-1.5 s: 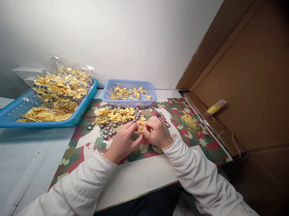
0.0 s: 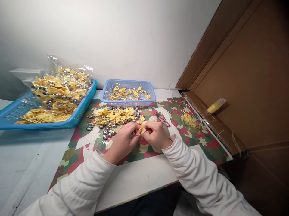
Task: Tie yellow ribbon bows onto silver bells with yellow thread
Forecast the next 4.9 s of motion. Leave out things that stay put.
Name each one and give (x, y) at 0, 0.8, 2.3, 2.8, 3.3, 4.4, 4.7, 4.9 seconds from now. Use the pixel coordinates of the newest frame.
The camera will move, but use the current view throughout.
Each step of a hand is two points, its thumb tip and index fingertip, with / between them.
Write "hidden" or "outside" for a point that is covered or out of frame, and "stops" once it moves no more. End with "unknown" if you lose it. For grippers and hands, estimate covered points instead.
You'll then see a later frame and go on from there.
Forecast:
yellow ribbon bow with loop: (141, 130) (141, 129) (140, 138) (137, 135) (138, 133) (138, 132) stops
left hand: (139, 131)/(139, 135) (141, 129)/(141, 133) (141, 135)/(137, 138) (140, 134)/(139, 135) (138, 129)/(135, 131) (141, 130)/(135, 129) stops
right hand: (143, 129)/(150, 134) (143, 129)/(148, 133) (145, 123)/(144, 124) (140, 136)/(147, 139) (142, 132)/(148, 136) (140, 130)/(147, 135) (155, 121)/(160, 119) (161, 122)/(167, 121)

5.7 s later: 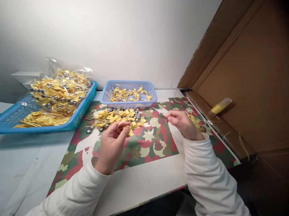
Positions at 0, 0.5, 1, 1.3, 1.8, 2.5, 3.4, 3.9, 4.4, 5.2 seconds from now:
yellow ribbon bow with loop: (132, 127) (134, 129) (136, 129) (137, 130) (138, 131) (138, 133) (138, 139) (138, 138) (139, 140) (138, 136)
pink thread snips: (166, 117) (147, 130) (149, 132) (150, 132) (153, 131) (153, 131) (157, 117) (149, 123) (155, 119) (150, 135)
left hand: (130, 126)/(130, 125) (133, 132)/(130, 129) (133, 135)/(133, 130) (133, 135)/(133, 135) (133, 136)/(135, 137) (135, 133)/(133, 133) (134, 135)/(134, 135) (134, 135)/(134, 135) (135, 137)/(136, 137) (132, 137)/(133, 139)
right hand: (167, 118)/(169, 123) (147, 132)/(157, 137) (148, 133)/(160, 138) (149, 134)/(161, 138) (150, 133)/(162, 139) (149, 132)/(162, 138) (143, 125)/(156, 127) (139, 140)/(150, 134) (144, 128)/(155, 128) (149, 137)/(164, 142)

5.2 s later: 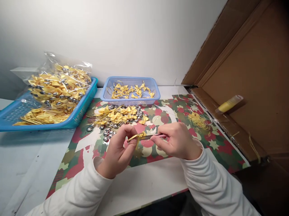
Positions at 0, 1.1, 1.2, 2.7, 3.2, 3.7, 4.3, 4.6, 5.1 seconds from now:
yellow ribbon bow with loop: (140, 136) (141, 136) (141, 136) (141, 131) (142, 134) (142, 139) (142, 136) (138, 128) (137, 129)
pink thread snips: (154, 136) (154, 136) (154, 136) (154, 125) (151, 131) (152, 131) (154, 128) (158, 125) (149, 129)
left hand: (133, 137)/(135, 139) (134, 141)/(136, 140) (135, 141)/(136, 141) (138, 134)/(139, 129) (137, 137)/(141, 137) (139, 139)/(142, 141) (138, 136)/(140, 135) (136, 130)/(129, 132) (137, 132)/(133, 130)
right hand: (152, 137)/(167, 142) (151, 137)/(169, 142) (151, 137)/(169, 142) (156, 127)/(162, 137) (149, 132)/(164, 138) (149, 131)/(165, 138) (150, 129)/(164, 138) (154, 127)/(164, 134) (146, 134)/(154, 133)

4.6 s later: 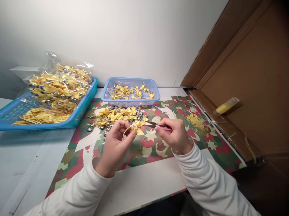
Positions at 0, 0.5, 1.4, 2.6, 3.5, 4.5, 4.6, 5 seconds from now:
yellow ribbon bow with loop: (139, 128) (138, 129) (138, 129) (140, 128) (145, 141) (143, 133) (148, 127) (150, 120)
pink thread snips: (158, 125) (149, 130) (150, 133) (164, 120) (169, 129) stops
left hand: (136, 131)/(130, 132) (138, 132)/(134, 131) (137, 134)/(134, 133) (138, 133)/(134, 130) (141, 140)/(144, 140) (138, 133)/(139, 132) (136, 136)/(140, 137) (141, 138)/(141, 139)
right hand: (154, 128)/(164, 134) (147, 134)/(154, 134) (148, 135)/(155, 138) (156, 121)/(161, 126) (148, 136)/(151, 140) (148, 130)/(148, 137) (153, 124)/(152, 131) (154, 120)/(153, 127)

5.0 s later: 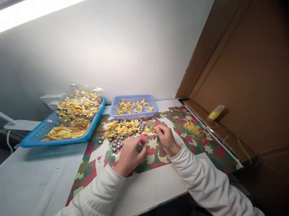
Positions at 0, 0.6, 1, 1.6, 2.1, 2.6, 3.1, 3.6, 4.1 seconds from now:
yellow ribbon bow with loop: (151, 130) (144, 135) hidden hidden hidden hidden hidden hidden hidden
left hand: (145, 146)/(144, 147) (144, 140)/(140, 150) (150, 154)/(147, 160) (128, 131)/(128, 142) (138, 137)/(136, 145) (146, 141)/(146, 140) (145, 138)/(144, 147) (139, 133)/(139, 140) (137, 132)/(138, 139)
right hand: (154, 129)/(154, 135) (145, 132)/(148, 138) (140, 116)/(141, 120) (148, 149)/(148, 147) (148, 156)/(148, 153) (145, 143)/(146, 144) (146, 136)/(149, 137) (161, 131)/(162, 132) (161, 129)/(160, 127)

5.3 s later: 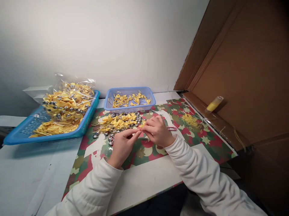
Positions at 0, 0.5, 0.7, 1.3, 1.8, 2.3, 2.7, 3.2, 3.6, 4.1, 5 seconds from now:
left hand: (141, 132)/(142, 132) (142, 133)/(143, 136) (141, 131)/(142, 135) (142, 131)/(142, 137) (140, 133)/(141, 140) (138, 134)/(137, 141) (138, 134)/(136, 140) (138, 134)/(136, 140) (139, 133)/(136, 141) (133, 128)/(130, 137) (138, 131)/(134, 139)
right hand: (142, 129)/(143, 131) (142, 129)/(141, 130) (141, 132)/(142, 132) (141, 131)/(145, 133) (141, 133)/(145, 133) (140, 131)/(143, 134) (140, 131)/(142, 133) (139, 134)/(141, 135) (139, 133)/(143, 136) (144, 132)/(147, 136) (141, 133)/(142, 136)

